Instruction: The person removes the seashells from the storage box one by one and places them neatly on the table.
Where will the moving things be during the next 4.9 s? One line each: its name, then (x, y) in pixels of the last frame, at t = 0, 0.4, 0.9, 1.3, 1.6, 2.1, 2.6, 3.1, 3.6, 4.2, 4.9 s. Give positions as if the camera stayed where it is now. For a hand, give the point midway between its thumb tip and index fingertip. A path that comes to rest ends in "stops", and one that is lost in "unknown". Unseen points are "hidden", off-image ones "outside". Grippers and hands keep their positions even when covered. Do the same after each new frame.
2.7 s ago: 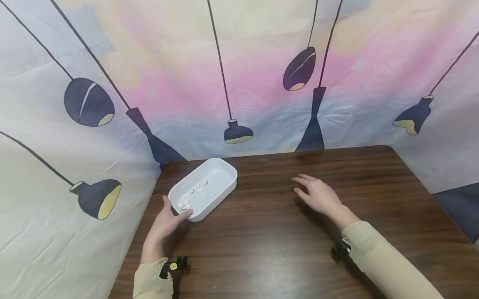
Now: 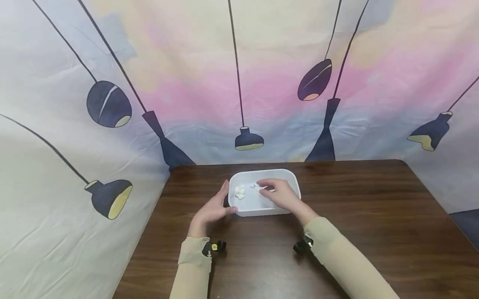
small white seashell: (242, 190) (242, 190) (242, 190) (242, 191) (243, 191) (243, 193) (243, 194) (245, 192) (263, 183) (310, 188) (316, 202)
right hand: (253, 188) (246, 189) (242, 189) (237, 191) (237, 192) (238, 194) (238, 195) (240, 193) (258, 185) (306, 191) (312, 205)

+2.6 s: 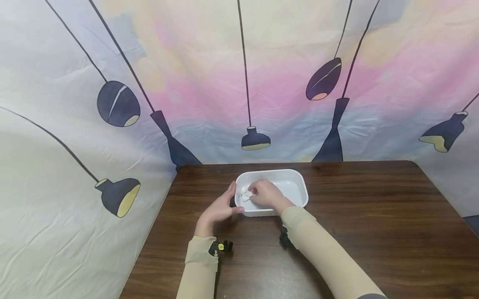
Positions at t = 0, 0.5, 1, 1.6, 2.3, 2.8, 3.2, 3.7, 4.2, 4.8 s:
small white seashell: (249, 194) (252, 192) (270, 183) (317, 189) (324, 203) stops
right hand: (244, 195) (246, 193) (265, 185) (313, 191) (319, 206) (320, 206) (319, 206) (313, 188) (247, 197) (242, 200)

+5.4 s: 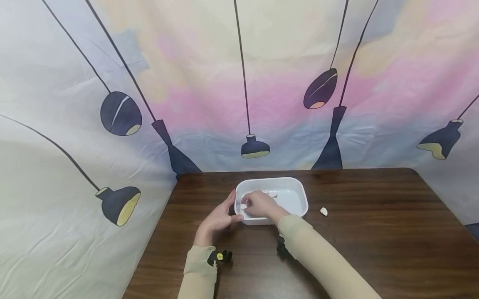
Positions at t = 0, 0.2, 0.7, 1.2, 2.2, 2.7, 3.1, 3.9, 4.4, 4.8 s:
small white seashell: (243, 206) (243, 207) (243, 207) (244, 206) (258, 190) (271, 188) (285, 189) (314, 192) (326, 201) (331, 207)
right hand: (237, 208) (237, 209) (238, 209) (238, 209) (252, 193) (265, 190) (278, 189) (308, 194) (320, 203) (325, 210)

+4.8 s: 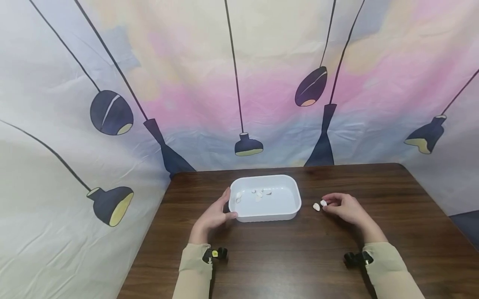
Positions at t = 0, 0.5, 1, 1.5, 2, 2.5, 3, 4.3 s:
right hand: (317, 206) (319, 209) (318, 209) (318, 209) (319, 210) (319, 208) (310, 194) (253, 200)

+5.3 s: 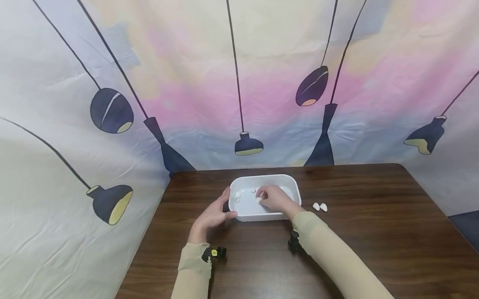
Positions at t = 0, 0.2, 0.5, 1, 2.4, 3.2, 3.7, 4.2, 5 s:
small white seashell: (259, 199) (259, 199) (260, 199) (260, 201) (262, 201) (262, 200) (269, 194) (282, 191) (309, 193)
right hand: (252, 201) (253, 202) (254, 201) (254, 202) (255, 204) (256, 204) (263, 196) (275, 194) (303, 194)

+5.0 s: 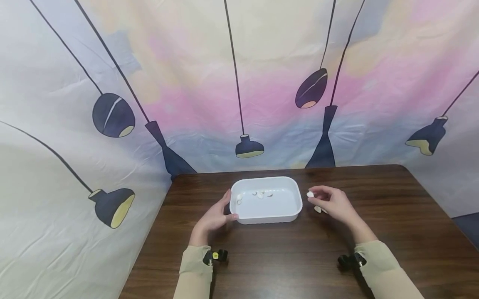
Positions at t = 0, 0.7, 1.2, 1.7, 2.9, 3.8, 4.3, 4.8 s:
small white seashell: (310, 194) (333, 202) (332, 208) stops
right hand: (305, 196) (327, 205) (327, 211) (327, 211) (326, 211) (328, 203) (292, 192) (260, 196)

